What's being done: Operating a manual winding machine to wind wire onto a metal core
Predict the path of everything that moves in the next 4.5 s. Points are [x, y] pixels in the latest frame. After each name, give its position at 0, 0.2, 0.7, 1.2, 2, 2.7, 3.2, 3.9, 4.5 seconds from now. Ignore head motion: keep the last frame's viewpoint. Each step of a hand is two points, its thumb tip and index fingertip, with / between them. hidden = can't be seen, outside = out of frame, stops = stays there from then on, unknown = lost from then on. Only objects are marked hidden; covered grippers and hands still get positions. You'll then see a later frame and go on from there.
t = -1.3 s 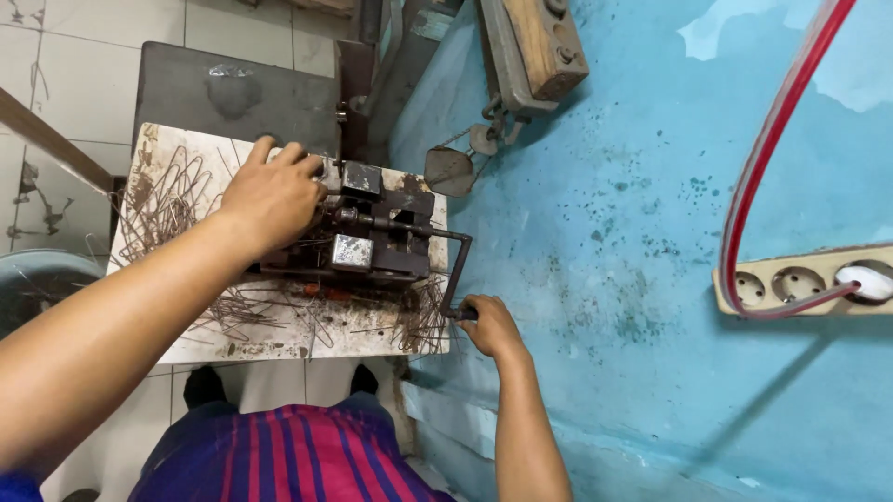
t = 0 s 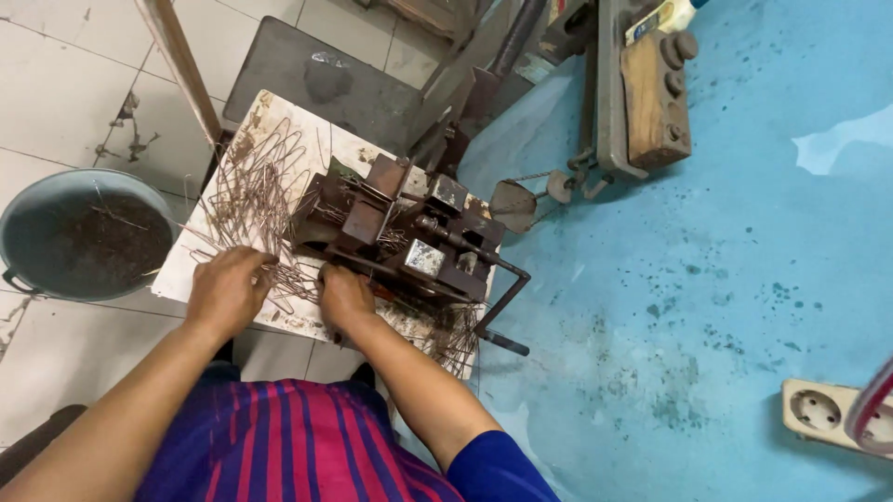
thin straight wire piece: hidden hidden hidden [423, 294] [425, 226] [417, 219] hidden hidden hidden
left hand: [270, 278]/[274, 265] [266, 295]/[273, 280] [284, 289]/[287, 272] [418, 309]/[421, 298] [374, 204]/[376, 189] [399, 243]/[406, 213] [384, 227]/[382, 231] [382, 231]/[393, 211] [385, 231]/[420, 181]
right hand: [321, 288]/[322, 280] [323, 282]/[326, 280] [387, 297]/[403, 306] [432, 290]/[433, 286] [472, 252]/[472, 251] [435, 230]/[437, 229] [416, 279]/[414, 274] [491, 289]/[499, 295] [483, 303]/[485, 283]

